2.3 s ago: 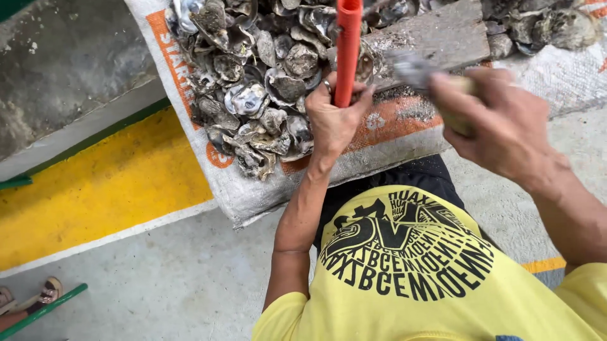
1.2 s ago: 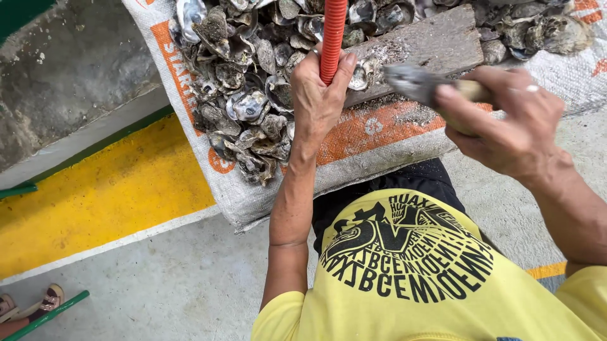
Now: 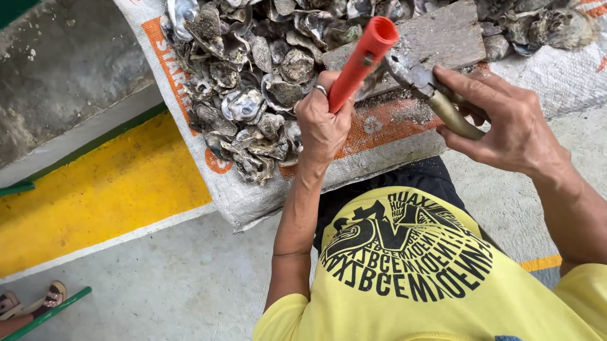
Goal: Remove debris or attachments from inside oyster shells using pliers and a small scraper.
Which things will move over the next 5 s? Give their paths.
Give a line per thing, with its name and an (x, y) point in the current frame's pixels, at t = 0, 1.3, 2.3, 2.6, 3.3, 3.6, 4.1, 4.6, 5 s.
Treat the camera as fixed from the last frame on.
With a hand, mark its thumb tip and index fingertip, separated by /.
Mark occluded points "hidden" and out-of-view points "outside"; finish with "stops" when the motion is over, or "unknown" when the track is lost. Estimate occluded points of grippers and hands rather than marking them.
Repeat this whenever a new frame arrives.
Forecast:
pliers with olive-yellow handles: (438, 97) (466, 73) (439, 101) (430, 97) (424, 96) (418, 110) (418, 66) (419, 58) (424, 66)
oyster shell with white interior: (372, 78) (384, 68) (389, 58) (379, 71) (379, 70) (381, 70) (375, 67) (379, 71) (382, 71)
left hand: (356, 84)/(352, 82) (360, 92)/(349, 97) (360, 91)/(347, 97) (358, 90)/(347, 99) (357, 87)/(344, 96) (360, 87)/(346, 94) (359, 88)/(346, 98) stops
right hand: (445, 126)/(443, 71) (477, 111)/(464, 56) (463, 130)/(437, 95) (455, 127)/(430, 92) (450, 135)/(420, 97) (444, 139)/(421, 105) (426, 102)/(420, 57) (418, 88)/(410, 48) (395, 65)/(399, 39)

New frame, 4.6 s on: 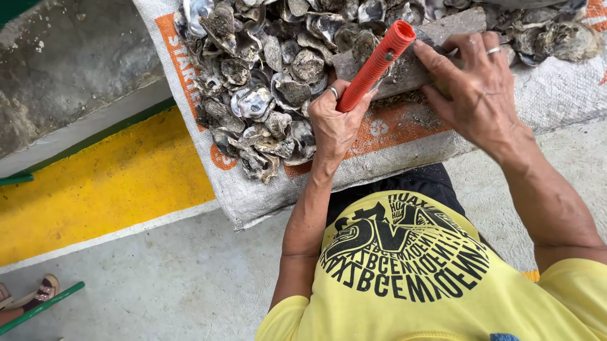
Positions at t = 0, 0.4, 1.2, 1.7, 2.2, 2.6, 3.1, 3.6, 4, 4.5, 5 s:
orange ribbed tube tool with metal spike: (374, 67) (375, 68) (374, 67) (375, 67) (355, 60) (308, 67) (289, 75) (317, 64) (291, 63) (282, 50) (323, 48)
pliers with olive-yellow handles: (436, 59) (445, 65) (446, 71) (446, 71) (446, 71) (446, 71) (446, 71) (446, 71) (446, 71) (446, 71) (421, 69)
oyster shell with white interior: (389, 73) (392, 73) (391, 77) (388, 81) (373, 70) (384, 86) (397, 62) (394, 71) hidden hidden hidden
left hand: (373, 91)/(358, 98) (373, 92)/(358, 100) (374, 91)/(359, 98) (372, 90)/(352, 100) (363, 88)/(353, 94) (341, 100)/(348, 100) (324, 87)/(335, 73) (347, 96)/(349, 91) (314, 99)/(317, 81) (289, 77)/(278, 74) (318, 76)/(302, 41)
right hand: (427, 92)/(421, 52) (405, 68)/(411, 42) (387, 73)/(396, 59) (386, 77)/(389, 57) (405, 78)/(408, 75) (398, 118)/(412, 48) (401, 87)/(415, 47) (409, 82)/(419, 45) (471, 57)/(517, 2) (435, 107)/(446, 34) (432, 96)/(444, 45)

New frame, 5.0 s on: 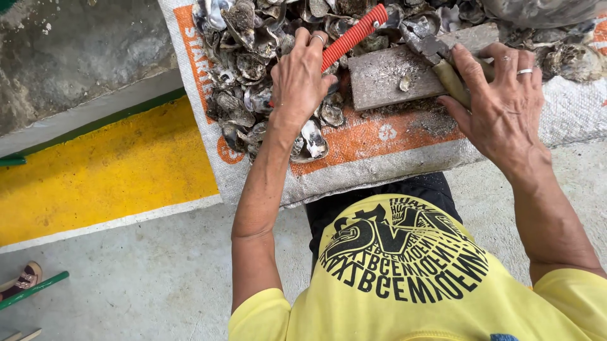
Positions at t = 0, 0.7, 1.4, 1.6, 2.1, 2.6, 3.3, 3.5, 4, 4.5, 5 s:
orange ribbed tube tool with metal spike: (339, 49) (333, 52) (317, 44) (311, 42) (381, 52) (370, 39) (380, 52) (382, 45) (393, 61) (398, 90) (396, 76)
pliers with olive-yellow handles: (451, 68) (439, 87) (461, 83) (463, 84) (471, 80) (481, 75) (491, 84) (492, 84) (495, 130) (476, 76) (509, 108)
oyster shell with dark and white interior: hidden hidden (333, 63) (321, 68) (407, 80) (409, 69) (431, 68) stops
left hand: (331, 76)/(318, 40) (333, 83)/(307, 50) (310, 80)/(303, 54) (318, 75)/(300, 57) (389, 65)/(384, 71) (379, 57)/(365, 60) (383, 78)/(384, 66) (361, 71)/(369, 64) (376, 77)/(369, 80) (386, 109)/(383, 103) (389, 100)/(379, 89)
right hand: (442, 104)/(459, 55) (441, 120)/(447, 78) (460, 118)/(471, 73) (458, 120)/(472, 71) (454, 119)/(471, 70) (454, 117)/(475, 71) (467, 125)/(492, 85) (468, 126)/(491, 86) (496, 173)/(494, 127) (468, 121)/(479, 74) (507, 154)/(512, 109)

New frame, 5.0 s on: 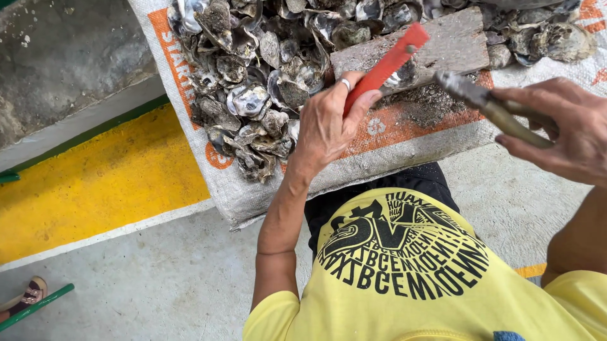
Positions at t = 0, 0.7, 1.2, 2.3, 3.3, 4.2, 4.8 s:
orange ribbed tube tool with metal spike: (380, 73) (430, 73) (369, 45) (393, 25) (356, 68) (366, 56) (369, 51)
pliers with olive-yellow handles: (491, 104) (460, 126) (471, 115) (460, 117) (491, 107) (424, 32) (510, 28)
oyster shell with dark and white interior: (398, 73) (398, 73) (398, 73) (410, 60) (405, 47) stops
left hand: (375, 98)/(365, 87) (406, 83)/(394, 77) (348, 78)/(355, 79) (393, 50)/(382, 42) (346, 85)/(338, 86) (361, 72)/(341, 71) (361, 73)/(339, 81)
right hand: (499, 144)/(500, 98) (472, 156)/(462, 112) (485, 149)/(479, 103) (481, 152)/(469, 107) (502, 144)/(498, 92) (442, 73)/(426, 18) (446, 75)/(426, 24)

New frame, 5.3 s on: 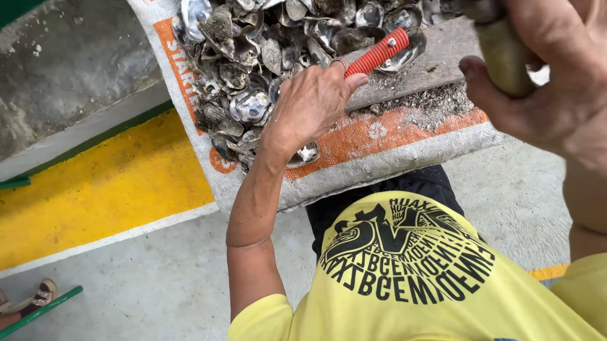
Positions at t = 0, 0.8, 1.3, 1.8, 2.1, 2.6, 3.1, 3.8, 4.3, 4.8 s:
orange ribbed tube tool with metal spike: (371, 59) (362, 62) (360, 60) (364, 64) (359, 68) (350, 66) (354, 68) (353, 69) (349, 73) (339, 75)
pliers with olive-yellow handles: (495, 28) (440, 49) (495, 36) (462, 47) (437, 56) (474, 21) (452, 25) (398, 48) (403, 44) (427, 29)
oyster shell with dark and white interior: (403, 53) (403, 53) (403, 53) (403, 53) (403, 53) (403, 53) (403, 53) (403, 53) (403, 53) (387, 49)
left hand: (360, 80)/(336, 94) (344, 91)/(327, 85) (340, 90)/(325, 74) (342, 94)/(328, 78) (341, 96)/(324, 81) (339, 98)/(322, 89) (338, 100)/(322, 91) (343, 98)/(322, 85) (343, 96)/(323, 83) (328, 106)/(321, 99)
right hand: (441, 83)/(410, 32) (454, 83)/(426, 24) (509, 82)/(499, 57) unknown

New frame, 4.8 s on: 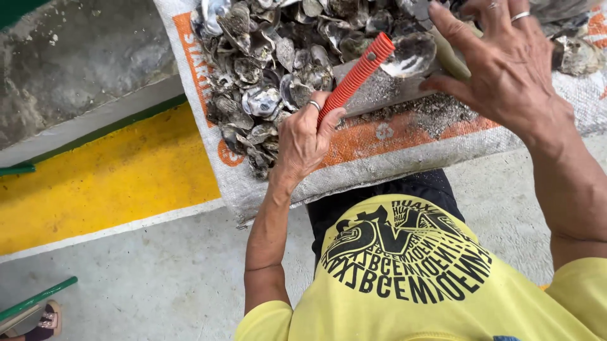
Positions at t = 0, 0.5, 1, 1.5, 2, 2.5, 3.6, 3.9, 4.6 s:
orange ribbed tube tool with metal spike: (353, 81) (357, 89) (340, 96) (308, 103) (312, 96) (290, 95) outside (319, 4) (326, 33)
pliers with olive-yellow handles: (446, 40) (414, 27) (414, 27) (414, 27) (414, 27) (414, 27) (452, 34) (441, 44) (412, 89)
oyster shell with dark and white interior: (410, 55) (411, 69) (421, 55) hidden hidden hidden hidden hidden hidden
dark brownish oyster shell: hidden hidden hidden hidden hidden hidden hidden (360, 27) (359, 53)
left hand: (341, 110)/(333, 102) (349, 120)/(343, 114) (335, 133)/(338, 130) (313, 125)/(304, 118) (318, 124)/(318, 120) (308, 121)/(301, 120) outside (350, 24)/(337, 10) (348, 54)/(341, 53)
right hand: (427, 90)/(436, 11) (396, 84)/(408, 32) (411, 70)/(426, 29) (430, 62)/(397, 51) (424, 78)/(388, 59) (510, 40)/outside (429, 98)/(447, 34) (444, 97)/(440, 38) (434, 131)/(409, 102)

